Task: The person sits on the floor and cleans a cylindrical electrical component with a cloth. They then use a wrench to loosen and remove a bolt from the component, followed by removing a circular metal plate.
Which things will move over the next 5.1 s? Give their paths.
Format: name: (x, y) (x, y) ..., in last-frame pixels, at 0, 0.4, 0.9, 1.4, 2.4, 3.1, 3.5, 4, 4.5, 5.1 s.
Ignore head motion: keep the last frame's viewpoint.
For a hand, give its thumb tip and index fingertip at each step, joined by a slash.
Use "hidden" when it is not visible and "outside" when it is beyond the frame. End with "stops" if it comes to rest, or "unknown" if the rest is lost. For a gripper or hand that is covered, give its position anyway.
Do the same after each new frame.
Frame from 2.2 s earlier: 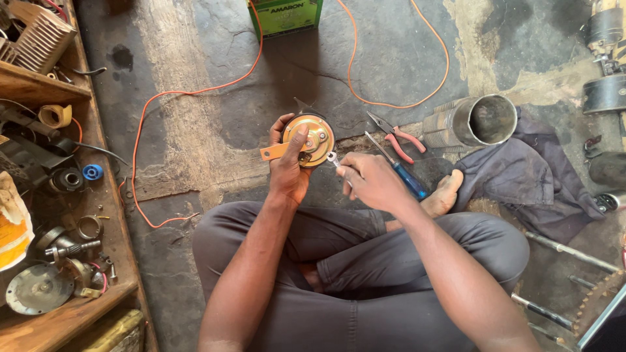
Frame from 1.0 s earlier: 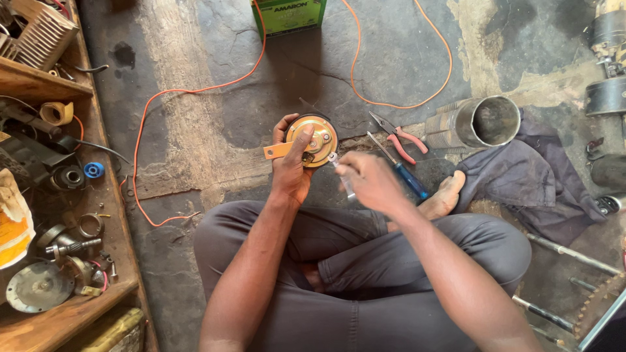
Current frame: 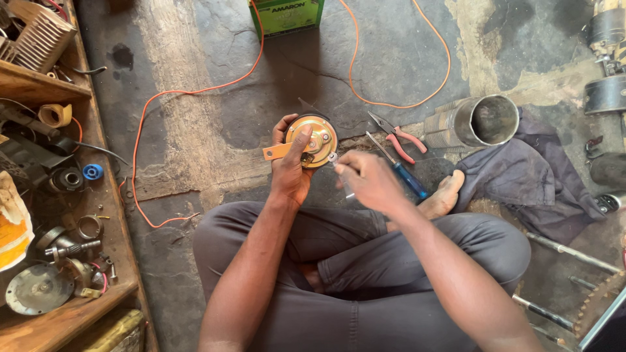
small silver wrench: (342, 176) (351, 170) (342, 179) (361, 160) (356, 162) (336, 181) (356, 164) (359, 151) (357, 152) (353, 159)
right hand: (338, 168)/(338, 170) (350, 165)/(349, 166) (339, 170)/(338, 170) (362, 157)/(359, 156) (358, 158)/(354, 157) (336, 171)/(334, 169) (354, 160)/(351, 158) (350, 153)/(351, 149) (335, 163)/(351, 147) (334, 160)/(341, 151)

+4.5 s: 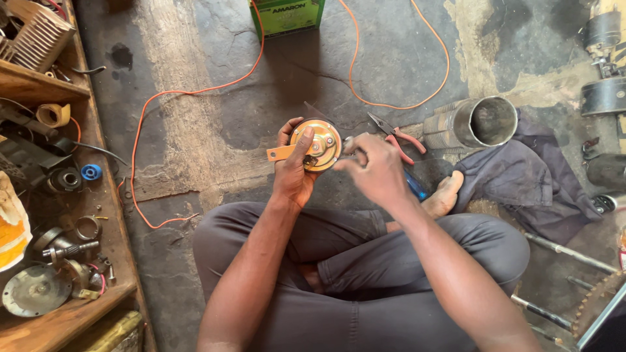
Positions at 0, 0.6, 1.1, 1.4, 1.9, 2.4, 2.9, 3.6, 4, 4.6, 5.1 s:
gold and black horn with metal bracket: (316, 145) (315, 146) (315, 146) (316, 146) (317, 147) (315, 145) (316, 145) (289, 137) (278, 135) (272, 134) (271, 131)
small silver wrench: (358, 154) (354, 161) (351, 162) (354, 158) (351, 160) (356, 160) (355, 161) (351, 136) (328, 128) (306, 142) (299, 143)
left hand: (309, 132)/(301, 119) (307, 133)/(300, 119) (308, 131)/(301, 120) (310, 132)/(302, 120) (309, 132)/(302, 120) (305, 131)/(299, 121) (306, 131)/(300, 121) (244, 125)/(268, 114) (249, 124)/(253, 119) (258, 124)/(248, 116) (261, 123)/(247, 115)
right hand: (336, 165)/(352, 149) (334, 162)/(341, 153) (333, 166)/(343, 154) (333, 163)/(347, 153) (334, 162)/(340, 149) (335, 160)/(343, 150) (332, 163)/(341, 152) (340, 135)/(343, 129) (316, 130)/(318, 123) (298, 145)/(300, 132) (300, 146)/(302, 131)

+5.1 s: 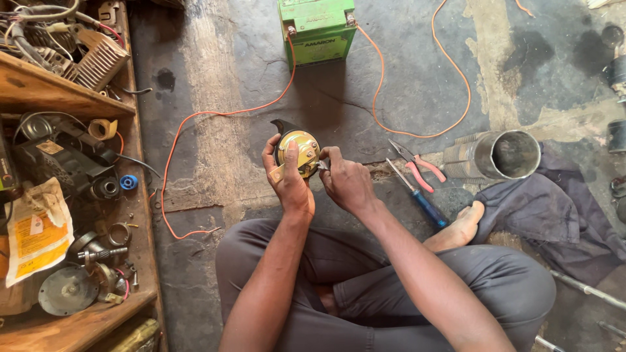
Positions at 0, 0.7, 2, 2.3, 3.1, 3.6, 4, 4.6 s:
gold and black horn with metal bracket: (298, 154) (351, 162) (285, 147) (312, 149) (345, 159) (332, 152) (335, 154) (338, 157)
small silver wrench: (324, 165) hidden (359, 148) (372, 147) (380, 141) (365, 199) (358, 200) (357, 201)
left hand: (291, 146)/(277, 137) (372, 185)/(372, 171) (259, 149)/(259, 137) (289, 148)/(290, 132) (336, 157)/(345, 152) (316, 151)/(330, 148) (322, 152)/(336, 147) (324, 153)/(339, 150)
right hand: (324, 168)/(327, 154) (363, 144)/(342, 140) (362, 128)/(341, 130) (361, 133)/(352, 148) (364, 141)/(364, 152) (363, 198)/(355, 194) (356, 194)/(352, 189) (355, 194)/(351, 190)

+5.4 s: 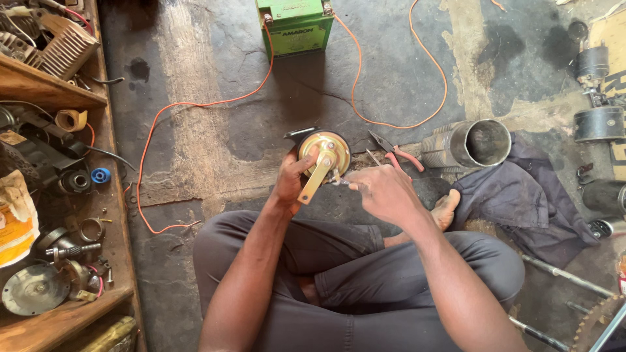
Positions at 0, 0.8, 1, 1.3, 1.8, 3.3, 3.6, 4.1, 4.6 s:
gold and black horn with metal bracket: (323, 154) (319, 149) (316, 146) stops
small silver wrench: (352, 185) (352, 180) (353, 182) (346, 188) (346, 182) (356, 176) (340, 188) (358, 171) (342, 188)
left hand: (312, 149)/(322, 141) (307, 143)/(318, 137) (303, 142)/(314, 137) (297, 140)/(313, 135) (306, 143)/(315, 133) (299, 142)/(314, 135) stops
right hand: (360, 183)/(345, 178) (356, 180)/(346, 175) (353, 182)/(345, 181) (344, 183)/(337, 186) (345, 179)/(340, 179) (359, 176)/(354, 177) (341, 182)/(336, 185) (359, 169)/(357, 167) (341, 181)/(336, 185)

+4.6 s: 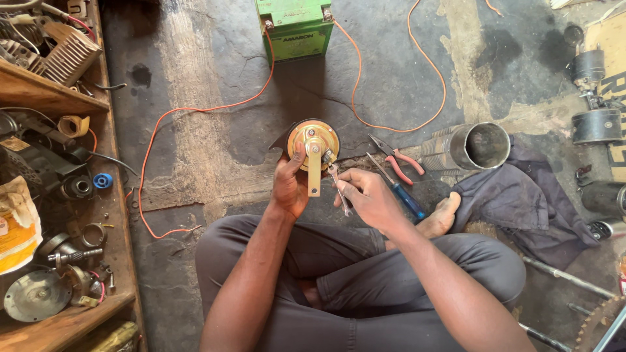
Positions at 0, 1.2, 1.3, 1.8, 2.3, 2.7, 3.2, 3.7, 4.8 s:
gold and black horn with metal bracket: (313, 146) (313, 146) (313, 145) (318, 147) (313, 146) (319, 148) (318, 149) (320, 150) (325, 153)
small silver wrench: (339, 191) (350, 179) (348, 180) (357, 171) (350, 177) (344, 189) (351, 182) (338, 196) (366, 169)
left hand: (297, 145)/(313, 138) (297, 145)/(312, 138) (297, 144)/(312, 137) (304, 145)/(315, 137) (299, 145)/(311, 138) (306, 146)/(316, 139) (304, 147)/(315, 139) (307, 148)/(318, 140) (311, 148)/(324, 144)
right hand: (338, 183)/(334, 188) (350, 175)/(349, 177) (347, 177)/(345, 178) (357, 168)/(355, 166) (347, 177)/(345, 177) (338, 182)/(336, 183) (348, 180)/(347, 182) (335, 186)/(331, 188) (345, 173)/(354, 166)

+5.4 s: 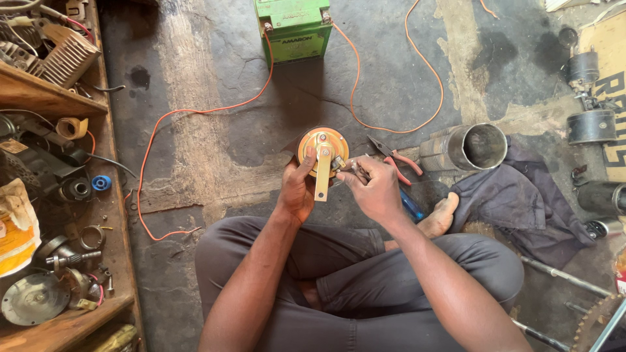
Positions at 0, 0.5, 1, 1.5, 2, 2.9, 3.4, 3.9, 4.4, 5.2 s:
gold and black horn with metal bracket: (323, 152) (320, 151) (320, 150) (323, 153) (318, 149) (300, 144) (271, 130) (274, 138) (307, 142) (335, 166)
small silver wrench: (360, 172) (355, 175) (359, 172) (361, 170) (368, 170) (359, 176) (340, 142) (360, 142) (347, 165) (386, 166)
left hand: (308, 148)/(321, 144) (305, 148)/(318, 144) (305, 148)/(318, 142) (308, 148)/(320, 143) (306, 149)/(316, 141) (310, 157)/(297, 141) (267, 138)/(262, 131) (262, 143)/(267, 132) (296, 145)/(300, 138) (322, 168)/(329, 149)
right hand: (340, 175)/(347, 167) (334, 178)/(345, 165) (340, 171)/(343, 166) (337, 173)/(345, 167) (359, 166)/(351, 164) (346, 170)/(341, 165) (328, 138)/(323, 133) (342, 142)/(337, 134) (328, 174)/(325, 164) (376, 181)/(365, 161)

